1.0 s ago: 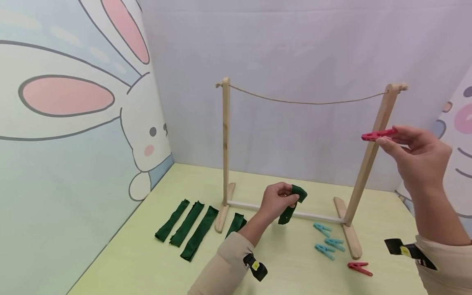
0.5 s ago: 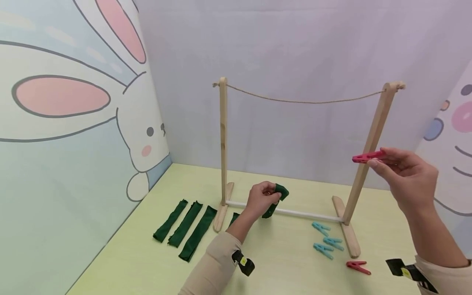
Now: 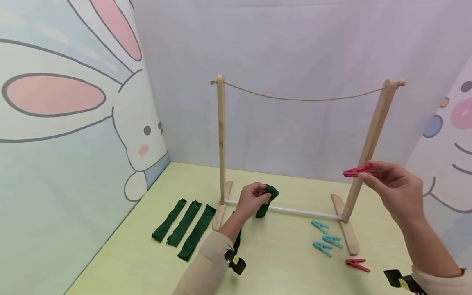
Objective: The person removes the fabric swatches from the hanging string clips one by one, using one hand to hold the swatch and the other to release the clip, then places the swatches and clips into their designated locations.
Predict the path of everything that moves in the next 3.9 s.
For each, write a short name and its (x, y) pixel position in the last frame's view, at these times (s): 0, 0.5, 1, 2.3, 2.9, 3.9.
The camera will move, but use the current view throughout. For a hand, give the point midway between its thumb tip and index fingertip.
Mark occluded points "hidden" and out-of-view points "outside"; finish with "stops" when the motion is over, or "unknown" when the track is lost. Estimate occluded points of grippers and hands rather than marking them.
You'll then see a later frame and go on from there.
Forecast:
dark green fabric strip: (268, 200) (265, 205) (261, 220) (260, 234) (260, 241) (259, 251)
red clothespin: (358, 170) (351, 181) (350, 192) (344, 241) (343, 259) (346, 271)
left hand: (271, 195) (265, 203) (260, 220) (253, 245) (257, 262) (252, 274)
right hand: (371, 173) (363, 182) (361, 192) (354, 249) (353, 265) (358, 278)

